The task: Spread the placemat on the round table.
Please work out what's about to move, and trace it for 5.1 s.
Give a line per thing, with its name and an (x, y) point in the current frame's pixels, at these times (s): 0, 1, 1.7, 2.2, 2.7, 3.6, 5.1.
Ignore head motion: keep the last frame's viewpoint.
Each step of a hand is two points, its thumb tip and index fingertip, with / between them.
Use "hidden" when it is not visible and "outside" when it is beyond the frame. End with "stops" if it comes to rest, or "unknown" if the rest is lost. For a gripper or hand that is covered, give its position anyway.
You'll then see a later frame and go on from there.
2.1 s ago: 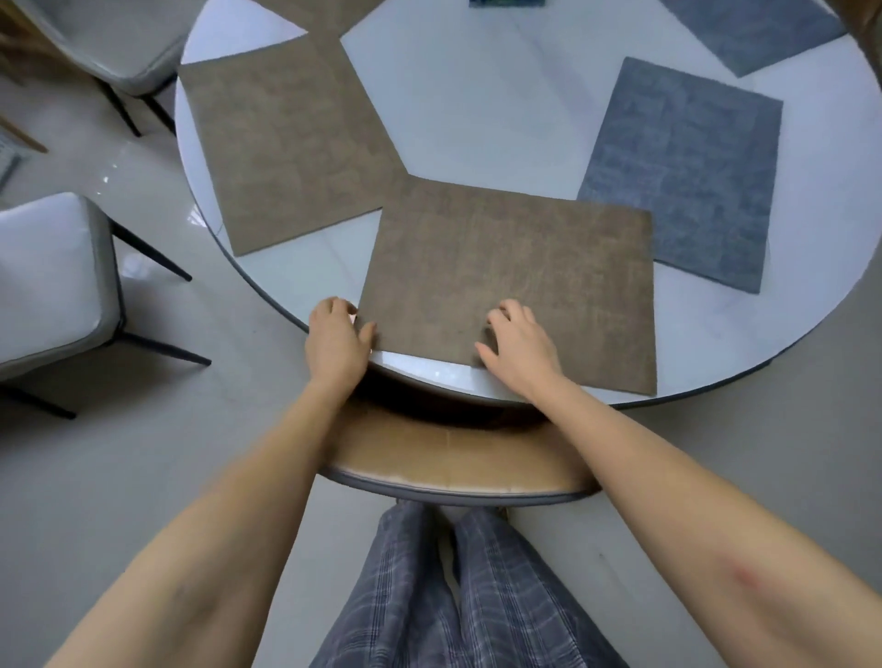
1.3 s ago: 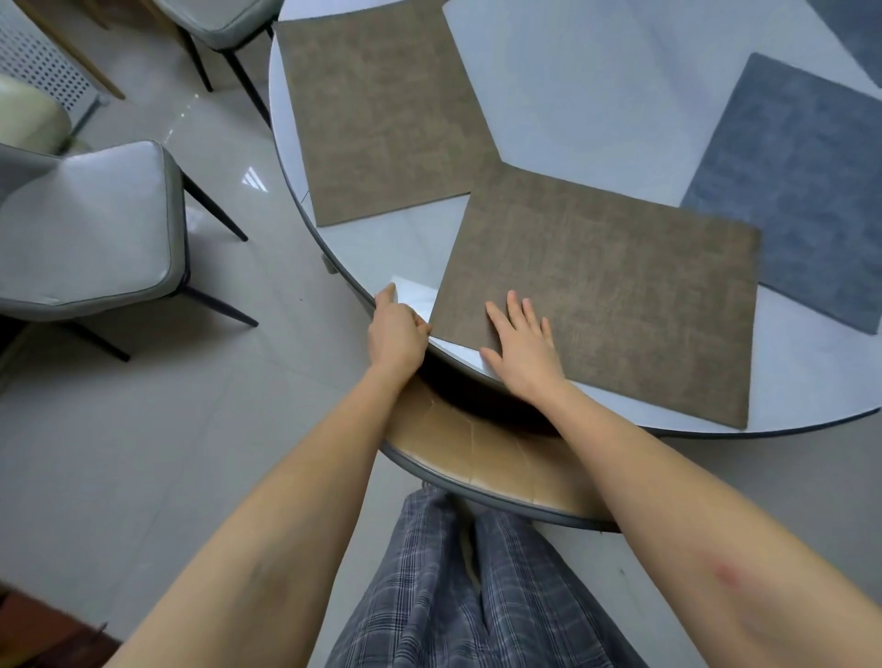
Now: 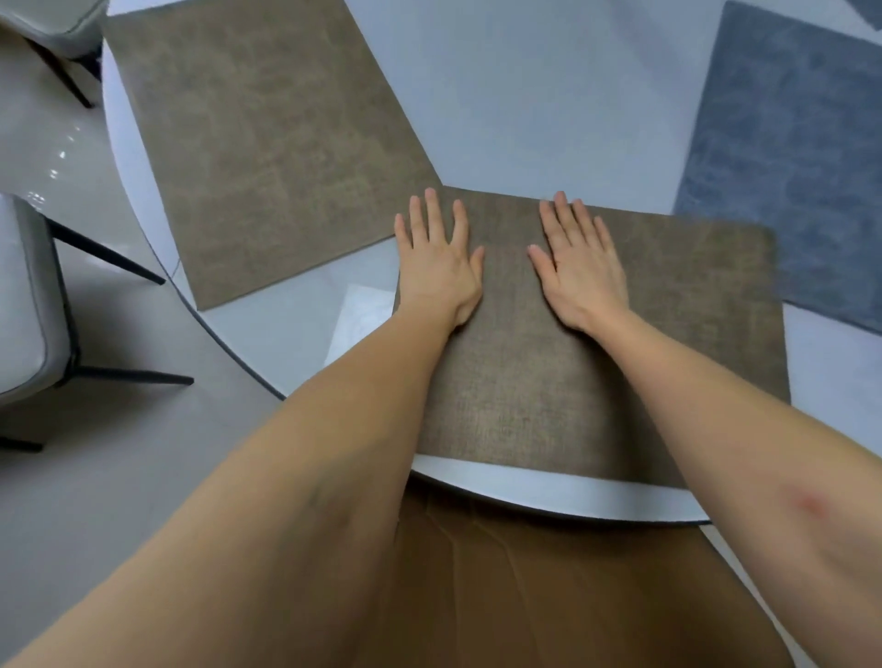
blue-grey placemat: (806, 163) (806, 163) (806, 163) (806, 163) (806, 163) (827, 152) outside
left hand: (477, 242)/(451, 197) (668, 302)/(658, 255) (511, 414)/(484, 355) (448, 427)/(415, 353) (799, 301)/(759, 252) outside/(875, 226) outside
right hand: (536, 244)/(550, 201) (744, 318)/(781, 274) (579, 404)/(586, 343) (613, 433)/(608, 373) outside outside outside

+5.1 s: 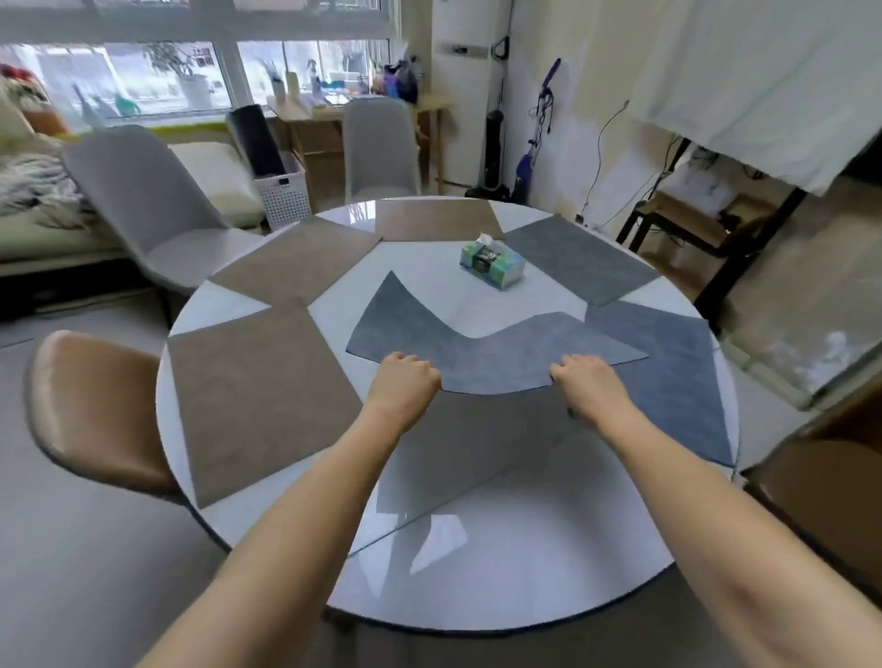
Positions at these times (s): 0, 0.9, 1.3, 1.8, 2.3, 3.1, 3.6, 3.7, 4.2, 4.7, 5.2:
blue-grey placemat: (489, 358) (468, 477) (470, 483) (470, 492) stops
left hand: (411, 390)/(424, 392) (392, 561)/(403, 556) (391, 573)/(399, 556) (387, 585)/(402, 569) (388, 589)/(402, 573) (387, 589)/(401, 571) (472, 557)/(470, 511) (484, 558)/(479, 514) (483, 533)/(473, 511) (497, 449)/(486, 421) (434, 421)/(431, 401)
right hand: (570, 377)/(561, 377) (572, 561)/(559, 547) (577, 583)/(564, 566) (577, 591)/(564, 578) (579, 597)/(567, 582) (581, 596)/(569, 582) (481, 542)/(488, 506) (496, 551)/(501, 509) (589, 524)/(608, 495) (515, 437)/(519, 409) (453, 447)/(461, 423)

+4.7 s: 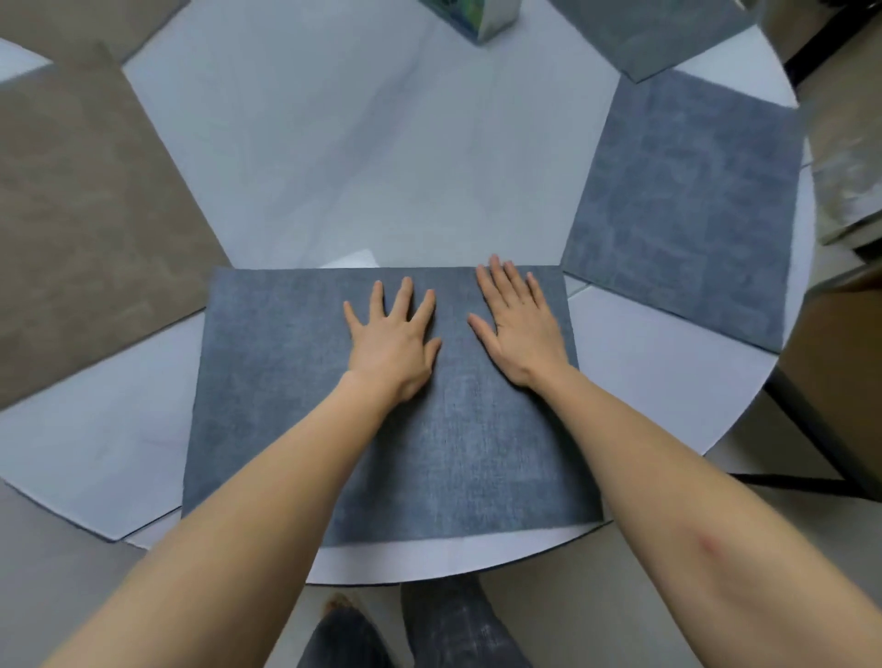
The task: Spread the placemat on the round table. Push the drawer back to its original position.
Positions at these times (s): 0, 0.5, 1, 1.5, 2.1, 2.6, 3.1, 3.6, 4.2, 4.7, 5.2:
left hand: (441, 331)/(429, 284) (340, 287)/(338, 252) (265, 321)/(227, 272) (266, 438)/(251, 380) (295, 489)/(271, 432) (357, 521)/(305, 455) (223, 599)/(213, 567) outside unknown
right hand: (472, 312)/(484, 265) (363, 336)/(386, 290) (332, 365)/(353, 316) (346, 360)/(369, 315) (421, 489)/(437, 427) (431, 539)/(452, 470) (491, 560)/(503, 517) outside unknown

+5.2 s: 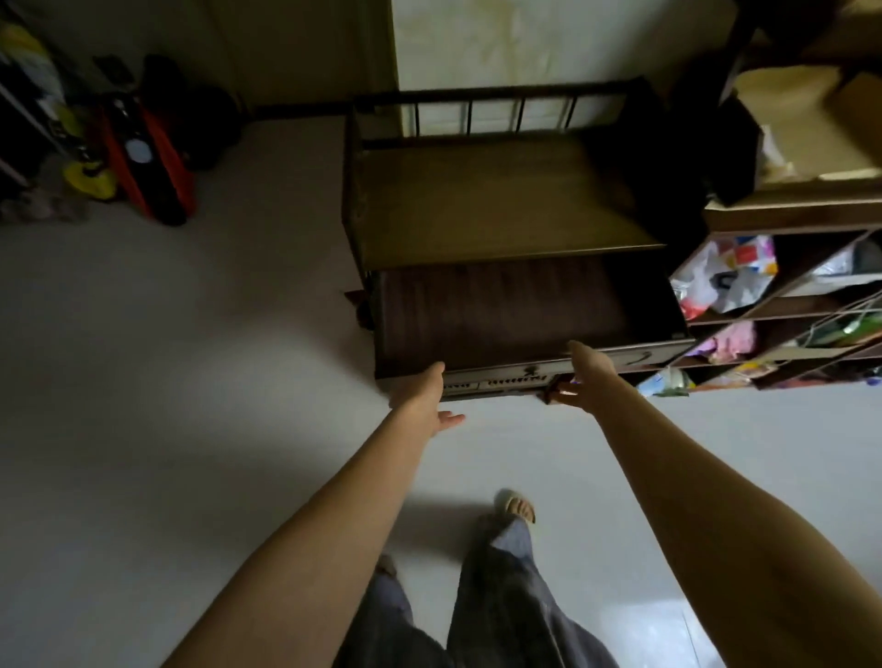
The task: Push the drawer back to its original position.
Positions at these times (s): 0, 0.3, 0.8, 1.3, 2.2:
dark wooden drawer: (517, 317) (524, 313) (519, 301) (515, 289) (509, 278)
left hand: (445, 359)/(425, 382) (469, 352)/(433, 385) unknown
right hand: (561, 347)/(562, 361) (575, 339)/(575, 350) unknown

